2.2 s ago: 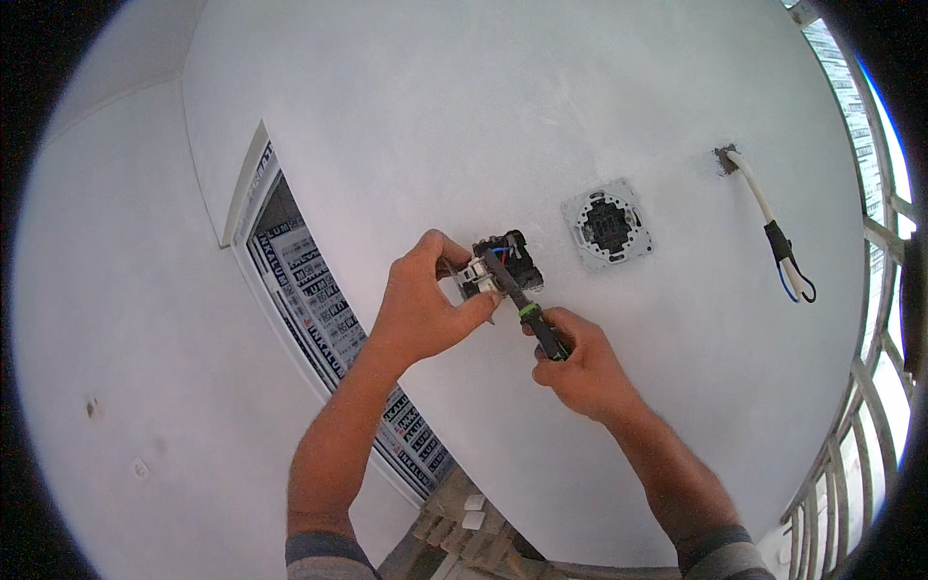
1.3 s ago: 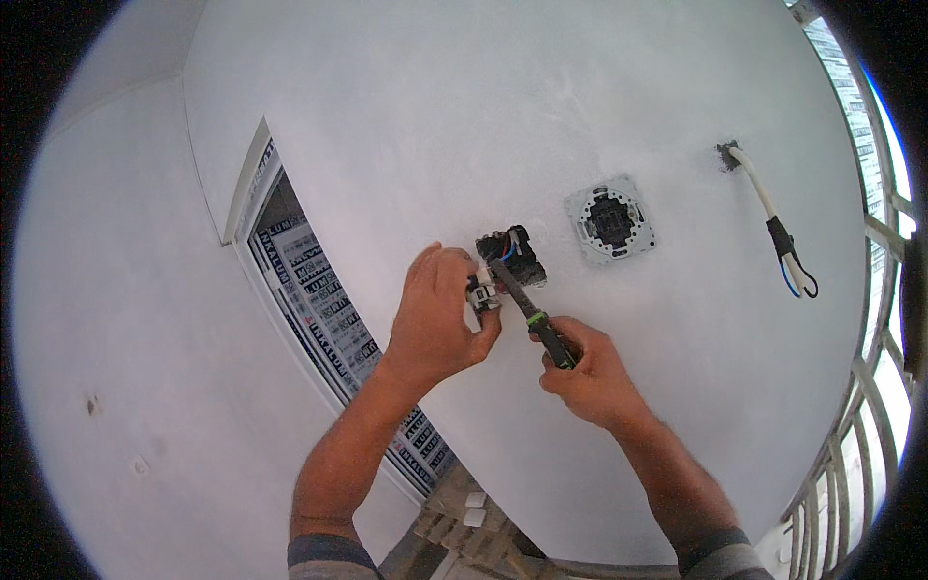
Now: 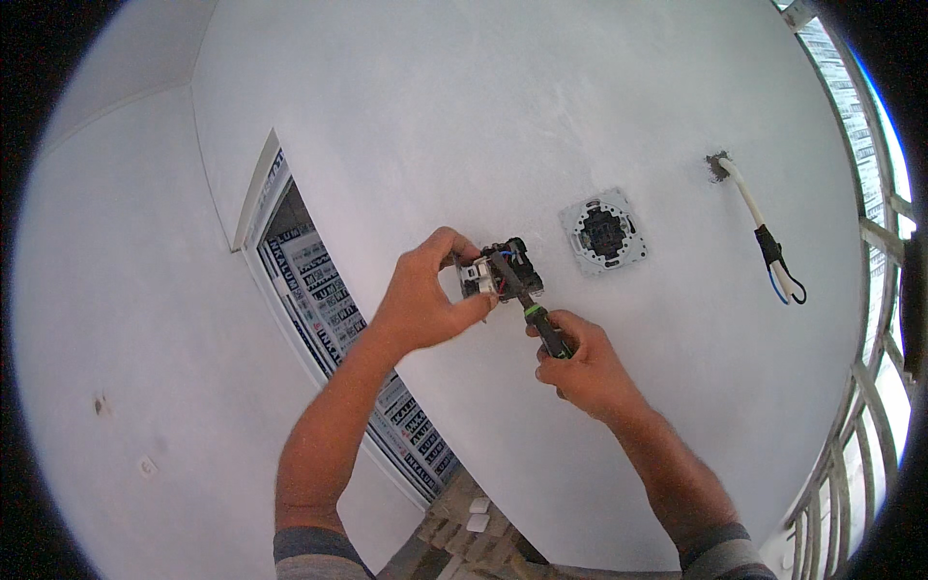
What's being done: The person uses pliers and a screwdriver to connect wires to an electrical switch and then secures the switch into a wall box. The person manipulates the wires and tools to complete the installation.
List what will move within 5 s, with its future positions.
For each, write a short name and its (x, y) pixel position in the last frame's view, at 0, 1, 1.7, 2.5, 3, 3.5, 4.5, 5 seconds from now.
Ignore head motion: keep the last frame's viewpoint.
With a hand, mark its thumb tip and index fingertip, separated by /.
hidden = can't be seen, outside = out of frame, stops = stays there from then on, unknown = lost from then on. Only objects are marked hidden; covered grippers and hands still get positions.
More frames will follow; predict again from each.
green and black pliers: (532, 309) (541, 323) (532, 309) (535, 316) (534, 330) (538, 335) (527, 311) (536, 350)
white switch mechanism with metal frame: (476, 278) (482, 300) (478, 290) (480, 294) (481, 303) (488, 308) (474, 288) (474, 303)
left hand: (481, 306)/(472, 255) (484, 316)/(479, 277) (487, 321)/(471, 271) (482, 314)/(483, 265) (480, 317)/(483, 273) (484, 325)/(485, 285) (488, 304)/(467, 270) (483, 324)/(466, 271)
right hand: (541, 370)/(533, 333) (554, 381)/(543, 345) (548, 368)/(536, 332) (547, 375)/(538, 339) (542, 392)/(532, 358) (546, 394)/(536, 359) (537, 364)/(539, 328) (546, 395)/(543, 371)

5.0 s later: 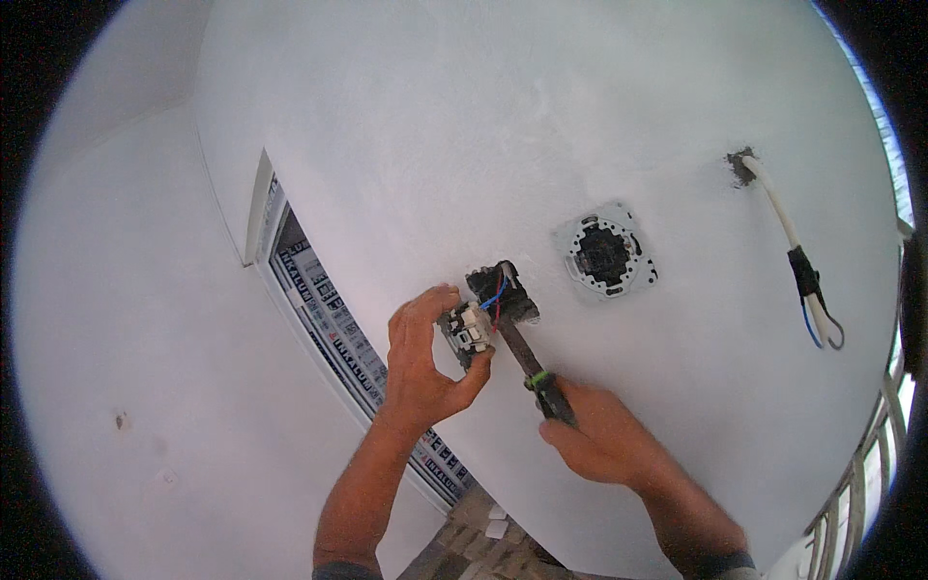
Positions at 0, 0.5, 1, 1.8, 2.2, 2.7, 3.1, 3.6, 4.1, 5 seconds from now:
green and black pliers: (536, 377) (567, 433) (543, 467) (514, 444) (512, 442) (513, 395) (534, 354) (531, 355) (536, 360) (524, 362)
white switch mechanism with metal frame: (467, 332) (436, 303) (420, 332) (403, 328) (398, 327) (433, 332) (466, 321) (469, 324) (463, 326) (460, 325)
left hand: (479, 353)/(457, 300) (449, 333)/(433, 265) (447, 370)/(416, 287) (430, 361)/(390, 296) (420, 354)/(388, 284) (448, 349)/(425, 298) (481, 336)/(454, 290) (485, 343)/(455, 296) (475, 343)/(452, 301) (467, 349)/(446, 299)
right hand: (546, 426)/(545, 398) (574, 475)/(558, 461) (555, 509)/(536, 486) (528, 490)/(506, 462) (527, 487)/(504, 460) (525, 444)/(515, 416) (546, 401)/(545, 384) (538, 408)/(547, 376) (534, 423)/(539, 393) (520, 428)/(523, 399)

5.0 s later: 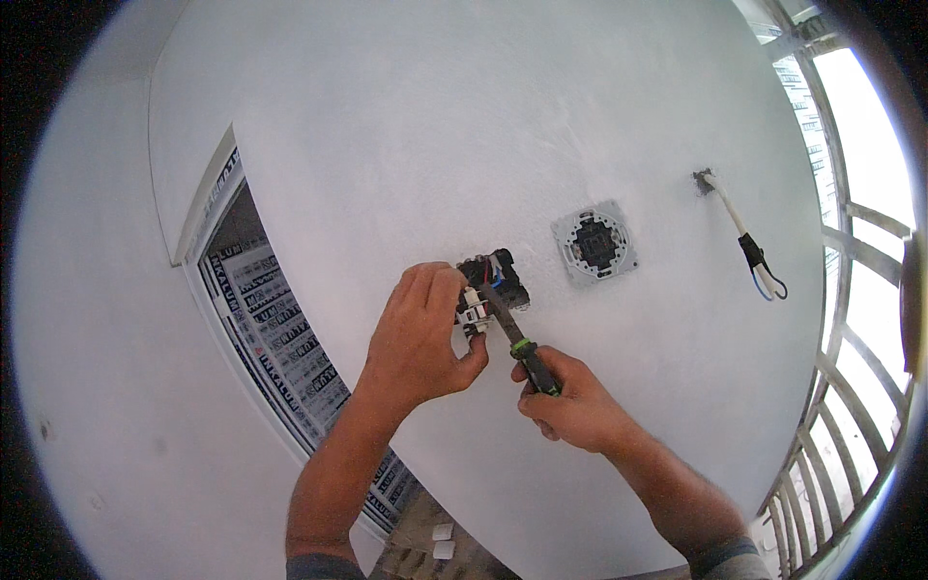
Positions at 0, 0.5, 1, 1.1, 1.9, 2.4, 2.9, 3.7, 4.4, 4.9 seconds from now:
green and black pliers: (521, 345) (513, 348) (512, 340) (505, 331) (509, 337) (540, 319) (530, 334) (494, 376) (487, 360) (483, 353)
white switch mechanism with metal frame: (471, 310) (471, 311) (461, 308) (457, 298) (461, 312) (435, 314) (421, 313) (422, 320) (438, 326) (438, 328)
left hand: (472, 335)/(464, 284) (469, 333)/(456, 284) (463, 333)/(457, 280) (457, 326)/(444, 276) (456, 328)/(457, 287) (447, 329)/(422, 292) (427, 336)/(423, 286) (432, 343)/(419, 285) (438, 344)/(440, 297) (451, 355)/(441, 296)
right hand: (525, 403)/(520, 379) (515, 404)/(514, 384) (516, 397)/(519, 372) (514, 389)/(514, 364) (526, 402)/(516, 371) (545, 387)/(535, 355) (533, 396)/(510, 373) (513, 428)/(495, 410) (506, 405)/(496, 397) (504, 402)/(498, 388)

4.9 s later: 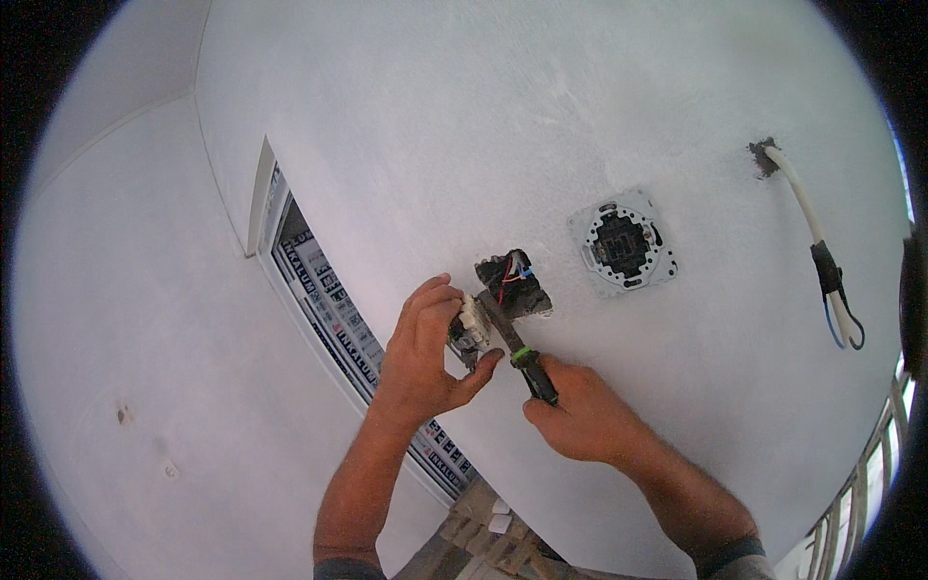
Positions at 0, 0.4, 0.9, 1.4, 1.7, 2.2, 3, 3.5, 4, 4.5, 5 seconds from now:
left hand: (487, 353)/(465, 299) (488, 355)/(458, 286) (490, 345)/(463, 295) (497, 347)/(468, 303) (503, 347)/(474, 302) (495, 345)/(480, 296) (477, 353)/(459, 294) (468, 343)/(455, 290) (470, 341)/(466, 287) (465, 340)/(462, 289) (458, 327)/(455, 276)
right hand: (533, 407)/(535, 389) (526, 409)/(520, 376) (521, 413)/(520, 381) (520, 418)/(526, 384) (522, 415)/(524, 384) (524, 420)/(519, 389) (510, 420)/(514, 385) (499, 413)/(511, 376) (499, 415)/(510, 379) (500, 418)/(504, 378) (515, 406)/(520, 363)

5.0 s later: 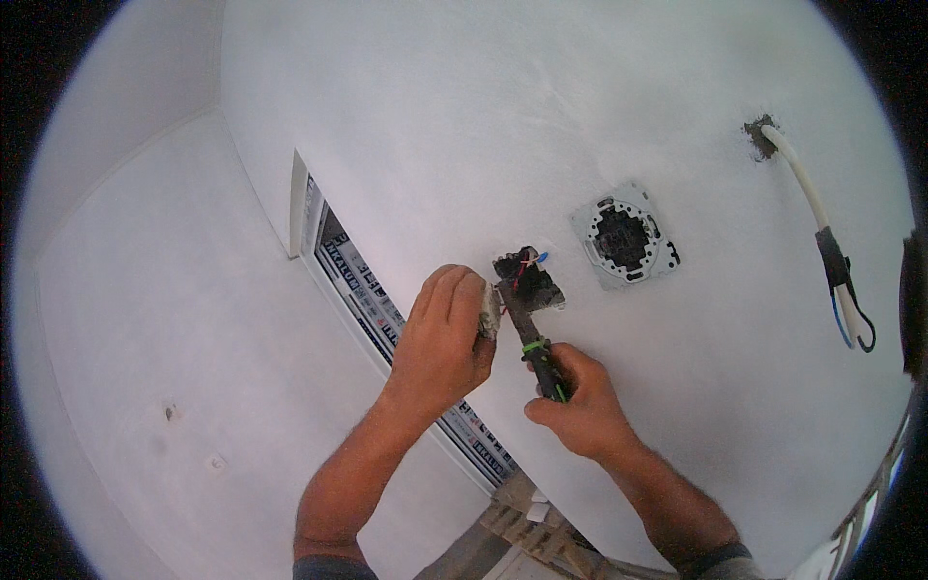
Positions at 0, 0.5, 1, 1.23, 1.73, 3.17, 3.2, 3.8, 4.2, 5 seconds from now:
green and black pliers: (535, 347) (565, 346) (568, 353) (568, 352) (565, 354) (564, 358) (564, 358) (561, 356) (562, 360) (553, 365)
white switch mechanism with metal frame: (487, 312) (452, 310) (462, 322) (464, 323) (472, 333) (477, 346) (476, 345) (473, 338) (470, 329) (466, 311)
left hand: (478, 324)/(470, 277) (477, 317)/(440, 285) (489, 324)/(448, 302) (492, 330)/(449, 305) (443, 332)/(438, 311) (478, 366)/(467, 310) (482, 368)/(463, 309) (497, 374)/(459, 299) (501, 360)/(444, 294) (499, 340)/(437, 283)
right hand: (533, 397)/(536, 356) (561, 409)/(558, 371) (564, 414)/(561, 373) (564, 414)/(561, 373) (563, 417)/(557, 373) (563, 421)/(558, 377) (563, 421)/(558, 377) (556, 422)/(558, 380) stops

